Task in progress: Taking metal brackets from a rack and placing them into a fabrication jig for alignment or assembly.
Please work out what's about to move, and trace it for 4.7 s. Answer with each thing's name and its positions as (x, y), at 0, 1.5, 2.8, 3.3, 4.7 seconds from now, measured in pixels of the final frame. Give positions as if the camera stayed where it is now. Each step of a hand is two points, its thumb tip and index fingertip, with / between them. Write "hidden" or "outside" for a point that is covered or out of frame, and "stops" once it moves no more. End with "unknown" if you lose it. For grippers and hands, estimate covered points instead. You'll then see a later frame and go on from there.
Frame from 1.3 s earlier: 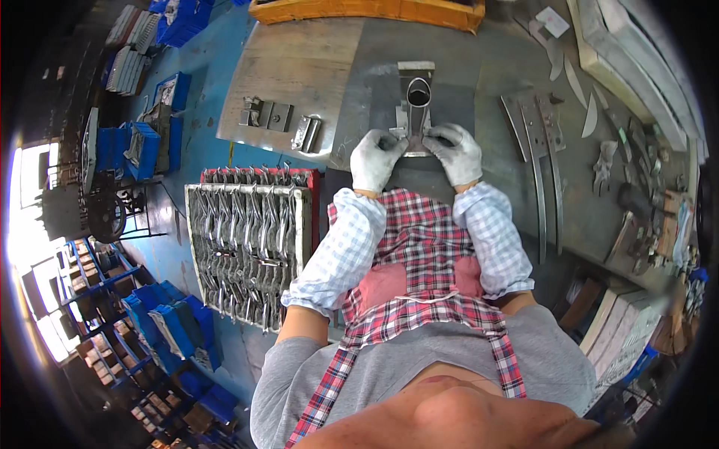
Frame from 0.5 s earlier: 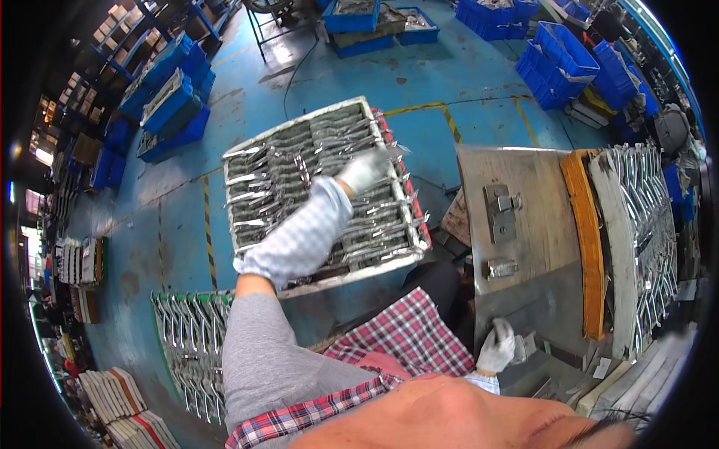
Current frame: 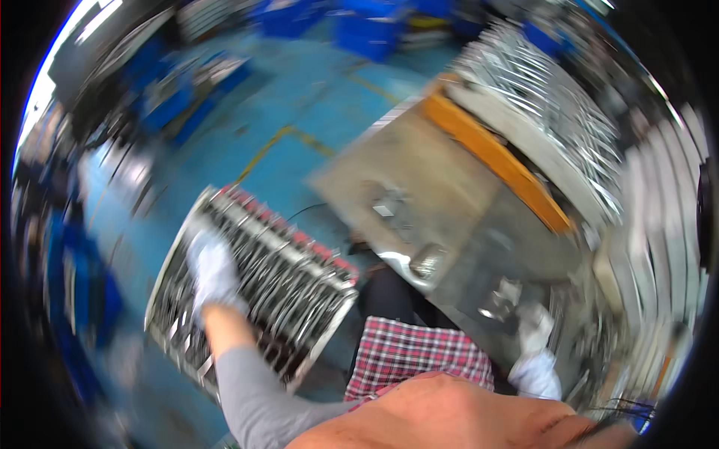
shiny tubular metal bracket: hidden (524, 289) (509, 282) (464, 291) hidden
left hand: (212, 238)/(205, 226) (472, 313)/(474, 305) (487, 298)/(475, 291) (472, 308)/(461, 286) (257, 384)/(248, 375)
right hand: (528, 315)/(525, 312) (504, 302)/(502, 296) (500, 305)/(504, 303) (461, 306)/(464, 297) (456, 274)/(450, 269)

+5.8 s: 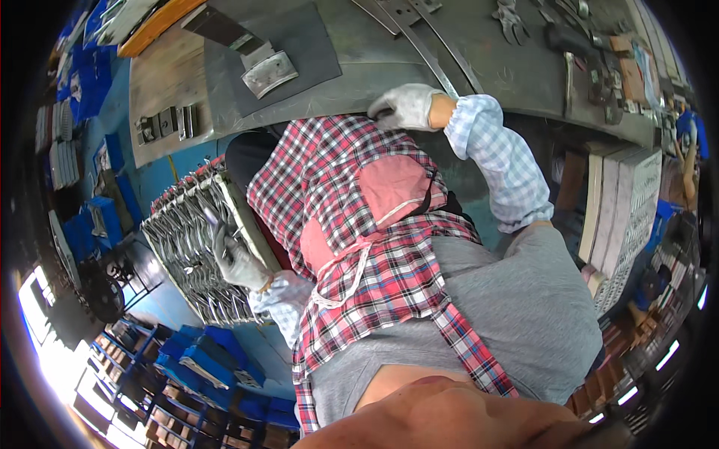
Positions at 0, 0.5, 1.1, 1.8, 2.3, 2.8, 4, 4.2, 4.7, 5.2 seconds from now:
shiny tubular metal bracket: (218, 232) (317, 68) (270, 49) (266, 55) (247, 275) hidden hidden hidden hidden hidden
shiny tubular metal bracket: hidden hidden hidden hidden hidden (281, 294) (277, 48) (278, 49) (276, 54) (271, 46)
left hand: (228, 236)/(224, 230) (311, 167)/(313, 154) (271, 81)/(263, 80) (272, 89)/(261, 89) (255, 262)/(246, 259) (293, 292)/(285, 296) (267, 85)/(261, 84) (274, 83)/(266, 88) stops
right hand: (376, 130)/(370, 115) (299, 98)/(295, 98) (295, 68)/(289, 59) (286, 70)/(279, 59) (268, 147)/(259, 150) (291, 152)/(286, 151) (284, 67)/(283, 50) (300, 76)/(298, 65) (297, 75)/(294, 70) (299, 76)/(295, 62)

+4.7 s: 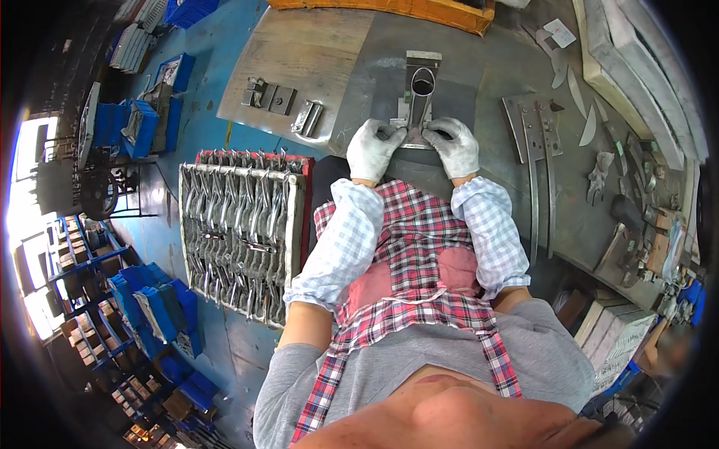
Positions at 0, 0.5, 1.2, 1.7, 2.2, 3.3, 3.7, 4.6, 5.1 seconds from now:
shiny tubular metal bracket: (419, 107) (419, 97) (419, 106) (338, 159) (332, 153) (443, 110) (424, 101) (403, 106) (285, 311)
left hand: (402, 134)/(387, 132) (404, 130)/(388, 130) (401, 135)/(388, 134) (345, 169)/(359, 172) (325, 158)/(347, 158) (397, 170)/(407, 177) (406, 132)/(392, 125) (389, 141)/(377, 130) (288, 313)/(283, 308)
right hand: (426, 138)/(428, 132) (426, 139)/(431, 126) (427, 133)/(431, 124) (350, 137)/(350, 135) (321, 142)/(324, 137) (423, 132)/(414, 121) (439, 126)/(438, 114) (390, 133)/(400, 117) (357, 193)/(353, 185)

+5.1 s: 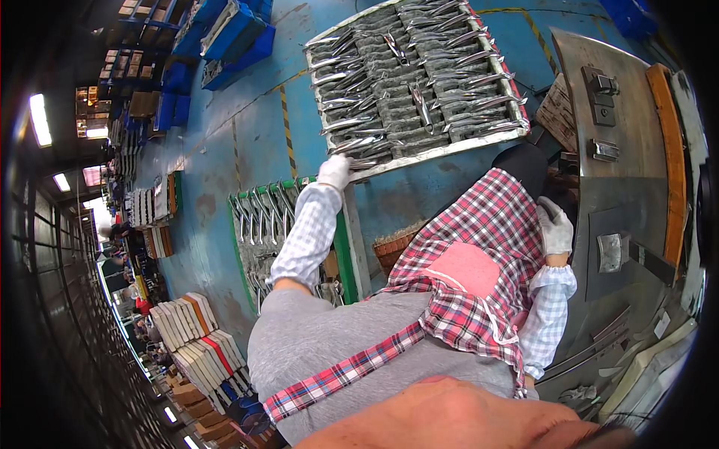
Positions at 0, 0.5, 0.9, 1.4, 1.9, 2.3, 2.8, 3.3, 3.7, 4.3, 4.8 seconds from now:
shiny tubular metal bracket: hidden hidden (361, 133) (351, 131) (625, 265) (624, 255) (618, 247) (621, 244) (377, 137) hidden hidden
left hand: (355, 169)/(356, 160) (383, 135)/(382, 127) (355, 136)/(349, 127) (351, 138)/(344, 132) (563, 250)/(562, 242) (607, 236)/(611, 227) (597, 242)/(596, 228) (600, 233)/(603, 217) (383, 144)/(378, 131) (374, 115)/(368, 112) (480, 144)/(491, 144)
right hand: (540, 210)/(543, 201) (531, 224)/(535, 214) (537, 236)/(540, 226) (531, 231)/(536, 218) (612, 253)/(619, 253) (611, 251)/(613, 248) (595, 263)/(603, 263) (609, 238)/(613, 236) (536, 203)/(545, 192) (529, 237)/(518, 219) (551, 213)/(555, 198)

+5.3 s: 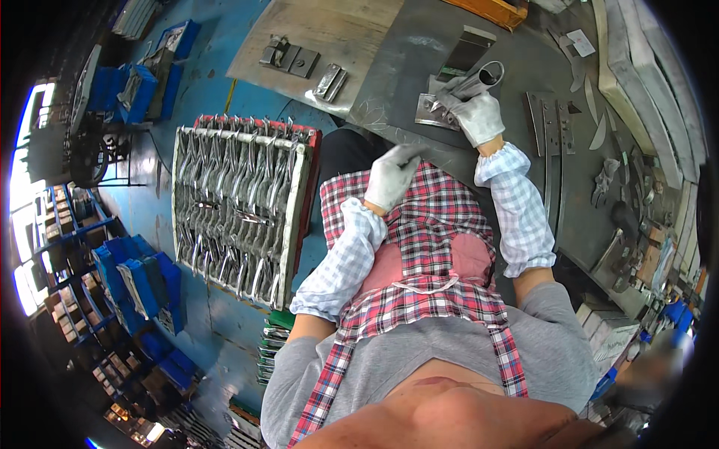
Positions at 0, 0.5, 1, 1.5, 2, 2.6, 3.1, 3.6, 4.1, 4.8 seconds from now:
shiny tubular metal bracket: (469, 89) (446, 85) (445, 88) (434, 101) (244, 260) hidden hidden hidden hidden hidden
shiny tubular metal bracket: hidden hidden hidden hidden hidden hidden (250, 262) (232, 295) (462, 102) (447, 86)
left hand: (415, 158)/(421, 147) (422, 114)/(413, 109) (427, 116)/(413, 110) (422, 115)/(414, 108) (253, 256)/(245, 249) (260, 266)/(256, 265) (252, 263)/(252, 257) (233, 286)/(235, 287) (397, 165)/(392, 155) (425, 114)/(415, 107)
right hand: (451, 103)/(442, 94) (465, 106)/(463, 95) (450, 122)/(455, 112) (428, 104)/(430, 90) (377, 149)/(365, 143) (383, 168)/(374, 162) (398, 174)/(390, 164) (392, 173)/(386, 165) (429, 120)/(424, 117) (448, 124)/(454, 113)

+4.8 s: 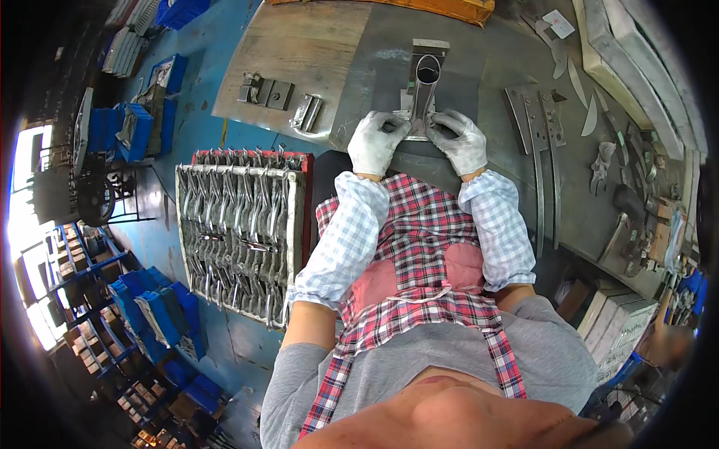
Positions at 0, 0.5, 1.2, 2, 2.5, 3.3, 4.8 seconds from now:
shiny tubular metal bracket: (424, 95) (422, 97) (419, 91) (408, 115) (329, 145) (325, 147) (421, 93)
left hand: (405, 127)/(394, 122) (405, 128)/(391, 125) (404, 126)/(388, 128) (395, 134)/(389, 133) (329, 155)/(348, 155) (328, 155)/(346, 157) (406, 124)/(393, 121)
right hand: (430, 135)/(434, 122) (429, 129)/(431, 123) (427, 132)/(432, 117) (410, 126)/(405, 112) (320, 142)/(324, 137) (317, 140)/(322, 137) (431, 133)/(434, 119)

